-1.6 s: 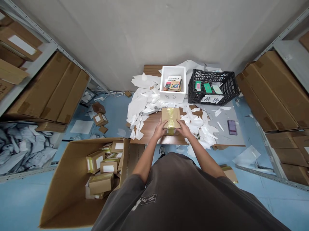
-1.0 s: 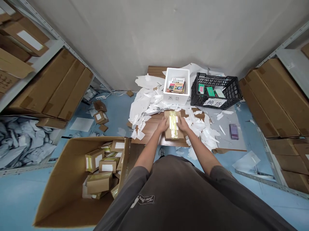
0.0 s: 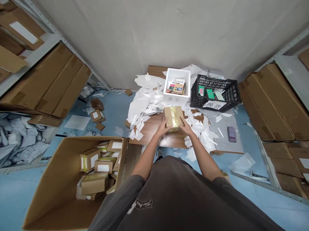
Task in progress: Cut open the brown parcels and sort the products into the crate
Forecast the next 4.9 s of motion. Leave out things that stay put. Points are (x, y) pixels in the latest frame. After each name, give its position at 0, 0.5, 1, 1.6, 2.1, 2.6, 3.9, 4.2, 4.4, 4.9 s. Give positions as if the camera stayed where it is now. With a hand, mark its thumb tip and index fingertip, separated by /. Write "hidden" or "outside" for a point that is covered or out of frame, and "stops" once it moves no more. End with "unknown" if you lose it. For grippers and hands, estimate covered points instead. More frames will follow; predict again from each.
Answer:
brown parcel with yellow tape: (174, 118) (172, 127) (170, 123) (170, 122) (170, 122) (171, 124) stops
yellow and black utility knife: hidden hidden hidden (198, 138) (210, 152) (195, 134) (171, 118) (171, 118) (172, 121) (181, 139)
left hand: (173, 125)/(169, 116) (167, 118)/(161, 110) (168, 133)/(165, 116) (167, 132)/(164, 116) (168, 132)/(164, 116) (169, 134)/(166, 116) (167, 133)/(167, 116) (167, 133)/(167, 116) (167, 133)/(167, 116) (170, 133)/(167, 117)
right hand: (177, 124)/(179, 115) (175, 115)/(177, 108) (191, 134)/(192, 127) (195, 140)/(198, 140) (208, 154)/(210, 153) (193, 136)/(196, 133) (167, 121)/(171, 112) (169, 122)/(171, 114) (169, 129)/(171, 119) (180, 144)/(180, 140)

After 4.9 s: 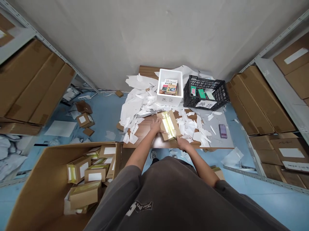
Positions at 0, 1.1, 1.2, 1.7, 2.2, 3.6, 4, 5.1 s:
brown parcel with yellow tape: (168, 125) (162, 126) (162, 127) (162, 127) (162, 126) (162, 128) (163, 127) (165, 128)
yellow and black utility knife: (177, 140) (178, 122) (179, 124) (180, 133) (182, 136) (179, 133) (196, 132) hidden
left hand: (165, 134)/(162, 118) (164, 139)/(169, 130) (164, 140)/(169, 129) (166, 140)/(169, 128) (169, 139)/(171, 127) (169, 130)/(167, 121) (169, 130)/(167, 121) (158, 137)/(165, 134)
right hand: (177, 145)/(176, 140) (173, 126)/(178, 118) (178, 126)/(178, 123) (180, 132)/(181, 135) (181, 137)/(184, 139) (178, 135)/(177, 132) (193, 132)/(194, 129) unknown

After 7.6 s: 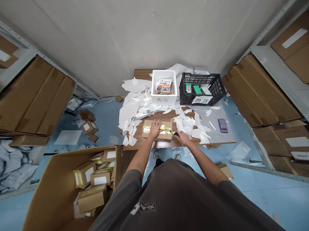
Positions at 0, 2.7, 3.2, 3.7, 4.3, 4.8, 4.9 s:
yellow and black utility knife: (175, 133) (171, 129) (171, 126) (157, 118) (158, 121) (171, 140) (171, 138)
left hand: (165, 131)/(163, 121) (158, 135)/(159, 135) (157, 134)/(153, 116) stops
right hand: (174, 136)/(175, 133) (169, 127)/(165, 124) (167, 123)/(168, 124) (152, 120)/(156, 116) (155, 126)/(158, 121) (163, 138)/(165, 137) (166, 142)/(168, 141)

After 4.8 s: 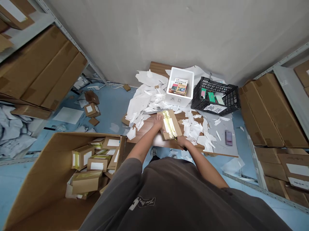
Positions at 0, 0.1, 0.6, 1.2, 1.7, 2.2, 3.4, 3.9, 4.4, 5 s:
yellow and black utility knife: (179, 142) (179, 140) (187, 128) (184, 129) (184, 136) (185, 142) (183, 138) (183, 128) (184, 120) (184, 123)
left hand: (165, 132)/(163, 116) (165, 132)/(163, 116) (172, 139)/(169, 124) (168, 141)/(174, 129) (167, 141)/(173, 127) (171, 136)/(175, 125) (171, 133)/(171, 122) (171, 131)/(170, 120) (167, 135)/(165, 125) (168, 141)/(174, 131)
right hand: (171, 138)/(173, 138) (174, 144)/(176, 142) (179, 132)/(186, 129) (182, 129)/(182, 132) (183, 135)/(184, 140) (185, 141)/(185, 146) (185, 138)/(186, 137) unknown

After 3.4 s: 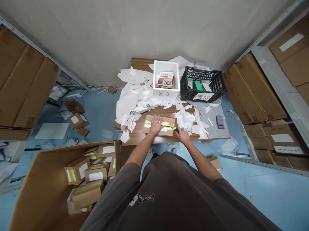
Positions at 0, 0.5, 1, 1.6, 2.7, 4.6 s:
yellow and black utility knife: (177, 131) (177, 122) (177, 114) (178, 117) (179, 128) (185, 134)
left hand: (165, 129)/(163, 118) (165, 127)/(162, 116) (160, 131)/(157, 122) (163, 137)/(167, 126) (169, 140)/(166, 124) (168, 131)/(168, 118)

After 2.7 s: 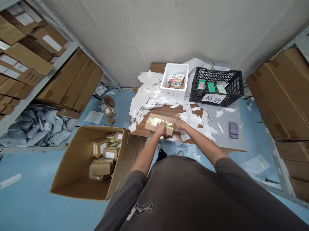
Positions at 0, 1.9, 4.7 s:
brown parcel with yellow tape: (160, 124) (162, 123) (152, 118)
yellow and black utility knife: (174, 125) (180, 133) (191, 132)
left hand: (166, 137)/(166, 121) (167, 128)/(170, 116) (152, 125)/(147, 120)
right hand: (172, 127)/(174, 127) (180, 132)/(179, 135) (193, 128)/(193, 129)

